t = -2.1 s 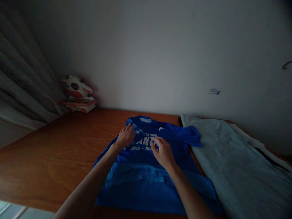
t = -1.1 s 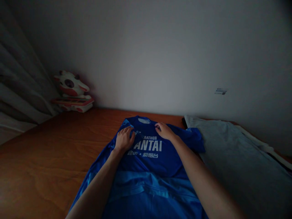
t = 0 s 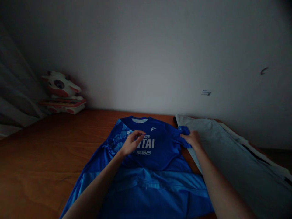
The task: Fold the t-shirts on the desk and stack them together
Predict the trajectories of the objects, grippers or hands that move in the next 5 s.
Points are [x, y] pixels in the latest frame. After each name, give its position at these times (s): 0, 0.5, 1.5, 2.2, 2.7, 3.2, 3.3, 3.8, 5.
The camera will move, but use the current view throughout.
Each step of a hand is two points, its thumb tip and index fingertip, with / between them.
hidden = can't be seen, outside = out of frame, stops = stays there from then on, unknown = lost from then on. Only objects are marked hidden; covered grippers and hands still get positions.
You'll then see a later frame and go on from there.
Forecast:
left hand: [143, 135]/[144, 135] [133, 131]/[139, 131] [149, 133]/[149, 132] [146, 130]/[146, 128] [162, 152]/[163, 148] [162, 153]/[164, 149] [161, 151]/[163, 146] [156, 145]/[155, 139] [132, 142]/[132, 136]
right hand: [180, 135]/[184, 136] [162, 137]/[162, 127] [176, 144]/[174, 143] [178, 145]/[173, 142] [172, 149]/[168, 147] [170, 146]/[168, 147] [170, 147]/[168, 146] [168, 146]/[167, 142] [162, 148]/[164, 138]

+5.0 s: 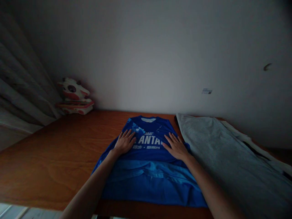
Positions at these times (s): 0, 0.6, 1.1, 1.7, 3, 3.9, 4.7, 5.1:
blue printed t-shirt: [148, 161] [149, 162] [151, 161] [150, 140] [149, 173] [150, 172] [150, 167] [148, 165]
left hand: [135, 139]/[135, 133] [106, 171]/[111, 159] [108, 150]/[106, 150] [114, 149]/[115, 148] [118, 140]/[120, 133] [124, 133]/[121, 134] [125, 127]/[126, 123] [128, 145]/[125, 135]
right hand: [163, 144]/[165, 136] [197, 184]/[194, 173] [198, 170]/[201, 167] [186, 157]/[180, 151] unknown

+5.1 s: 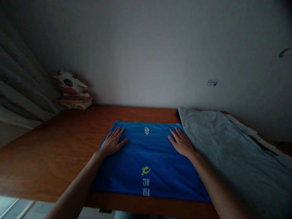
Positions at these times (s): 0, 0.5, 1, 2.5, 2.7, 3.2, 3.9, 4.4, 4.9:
blue printed t-shirt: [148, 159] [145, 159] [145, 160] [146, 161] [145, 164] [144, 163] [157, 163] [244, 148] [235, 154]
left hand: [127, 140]/[124, 130] [119, 133]/[120, 129] [120, 133]/[120, 132] [124, 131]/[122, 128] [122, 133]/[121, 131] [122, 134]/[120, 132] [137, 117]/[136, 119] [223, 106]/[218, 93] [152, 138]/[152, 135]
right hand: [168, 137]/[170, 130] [170, 138]/[171, 131] [170, 137]/[172, 132] [173, 137]/[171, 134] [173, 139]/[171, 136] [173, 138]/[171, 135] [189, 148]/[188, 147] [289, 166]/outside [203, 142]/[202, 142]

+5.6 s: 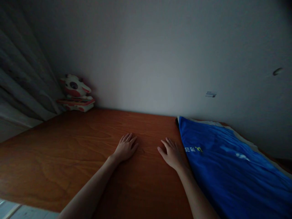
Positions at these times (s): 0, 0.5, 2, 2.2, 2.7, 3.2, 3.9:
blue printed t-shirt: [230, 165] [230, 165] [144, 154] [127, 139] [135, 139] [72, 123] [67, 133]
left hand: [137, 144]/[136, 137] [137, 145]/[136, 138] [136, 137]/[138, 138] [112, 129]/[118, 128] [126, 141]/[129, 133] [86, 118]/[72, 109] [99, 135]/[94, 132]
right hand: [159, 148]/[161, 142] [212, 148]/[191, 141] [163, 140]/[160, 136] [159, 144]/[162, 136] [160, 145]/[161, 141] [160, 145]/[161, 142] [162, 142]/[162, 140]

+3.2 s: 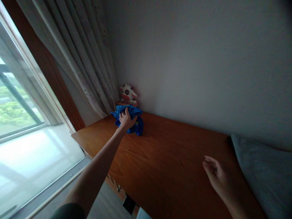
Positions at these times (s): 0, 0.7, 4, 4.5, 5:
blue printed t-shirt: [130, 119] [123, 126] stops
gray t-shirt: [267, 176] [267, 176] [191, 145] [204, 165] [181, 145]
left hand: [135, 117]/[128, 109] [141, 132]/[137, 129] [156, 130]/[155, 127] [181, 165]/[180, 140] [160, 129]/[153, 124]
right hand: [204, 161]/[205, 158] [208, 159]/[207, 156] [224, 155]/[222, 151] unknown

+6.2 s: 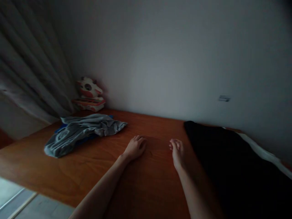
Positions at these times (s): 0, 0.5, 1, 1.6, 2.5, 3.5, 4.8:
black t-shirt: [233, 167] [233, 167] [256, 186] [281, 188] [153, 145] [96, 127] [105, 126]
left hand: [144, 144]/[147, 142] [144, 139]/[142, 138] [147, 144]/[146, 144] [147, 144]/[146, 141] [145, 143]/[147, 139] [91, 132]/[92, 121] [152, 144]/[151, 145]
right hand: [172, 139]/[174, 141] [190, 143]/[191, 142] [239, 164]/[237, 166] [223, 131]/[214, 134] [168, 146]/[171, 142] [171, 145]/[173, 143] [210, 148]/[210, 147]

